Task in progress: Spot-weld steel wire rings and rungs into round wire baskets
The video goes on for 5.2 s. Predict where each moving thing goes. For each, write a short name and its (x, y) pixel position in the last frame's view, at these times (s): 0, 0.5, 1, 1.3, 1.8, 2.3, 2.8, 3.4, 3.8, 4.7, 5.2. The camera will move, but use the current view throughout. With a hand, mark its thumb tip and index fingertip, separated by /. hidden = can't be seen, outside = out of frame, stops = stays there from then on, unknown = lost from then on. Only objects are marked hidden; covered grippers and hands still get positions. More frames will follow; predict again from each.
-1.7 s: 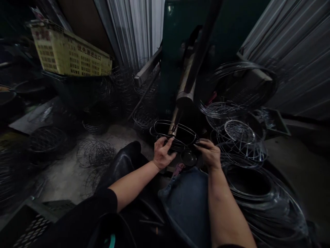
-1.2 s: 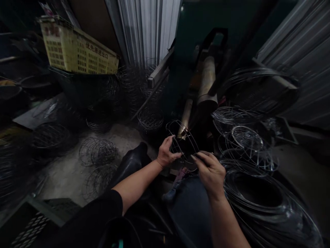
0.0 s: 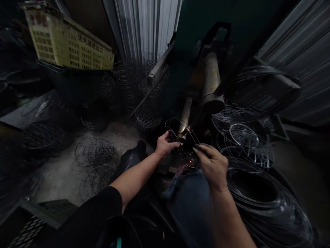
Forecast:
round steel wire basket: (183, 143) (187, 147) (182, 140) (183, 141) (182, 143) (185, 142) (187, 143) (187, 156) (181, 151) (163, 173) (161, 170)
left hand: (182, 144)/(176, 134) (183, 148)/(178, 140) (179, 137)/(175, 138) (179, 138)/(177, 139) (175, 136)/(176, 144) (176, 143)/(172, 139) (180, 154)/(182, 139) (180, 162)/(181, 142) (175, 164)/(178, 149) (162, 163)/(157, 164) (160, 161)/(156, 161)
right hand: (196, 148)/(195, 148) (200, 164)/(203, 162) (192, 143)/(191, 143) (196, 149)/(196, 147) (195, 154)/(193, 154) (199, 158)/(200, 156) (195, 168)/(195, 167) (201, 174)/(202, 170) (192, 186)/(194, 181) (174, 175)/(181, 165) (168, 184)/(174, 171)

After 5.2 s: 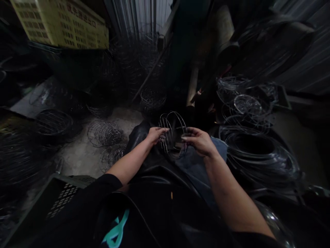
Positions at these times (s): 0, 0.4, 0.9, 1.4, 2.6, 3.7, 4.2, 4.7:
round steel wire basket: (173, 134) (181, 117) (187, 111) (187, 116) (183, 139) (179, 142) (180, 139) (181, 125)
left hand: (171, 129)/(166, 131) (179, 127)/(169, 112) (185, 122)/(175, 107) (186, 124)/(178, 110) (179, 132)/(174, 134) (176, 137)/(171, 139) (176, 132)/(170, 134) (178, 131)/(169, 116)
right hand: (182, 139)/(185, 132) (195, 129)/(201, 121) (203, 124)/(201, 123) (204, 125)/(204, 126) (193, 133)/(193, 130) (187, 136)/(191, 132) (193, 148)/(191, 141) (203, 144)/(202, 139)

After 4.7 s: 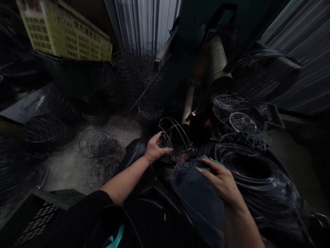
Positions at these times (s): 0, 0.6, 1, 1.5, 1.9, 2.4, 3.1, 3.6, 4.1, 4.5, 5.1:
round steel wire basket: (176, 143) (180, 131) (183, 125) (186, 125) (189, 129) (186, 125) stops
left hand: (172, 149)/(164, 132) (177, 143)/(173, 129) (181, 136)/(175, 122) (186, 134)/(178, 119) (188, 137)/(180, 122) (184, 128)/(178, 120) (180, 124)/(177, 125) (181, 121)/(178, 124) (182, 121)/(178, 125) (181, 121)/(178, 123) (177, 118)/(175, 126)
right hand: (197, 168)/(197, 161) (193, 144)/(192, 141) (197, 132)/(195, 133) (198, 124)/(196, 125) (205, 138)/(207, 135) (197, 122)/(196, 124) (198, 127)/(199, 126) (199, 123)/(200, 120) (201, 126)/(200, 123) (199, 126)/(203, 123) (198, 128)/(200, 126)

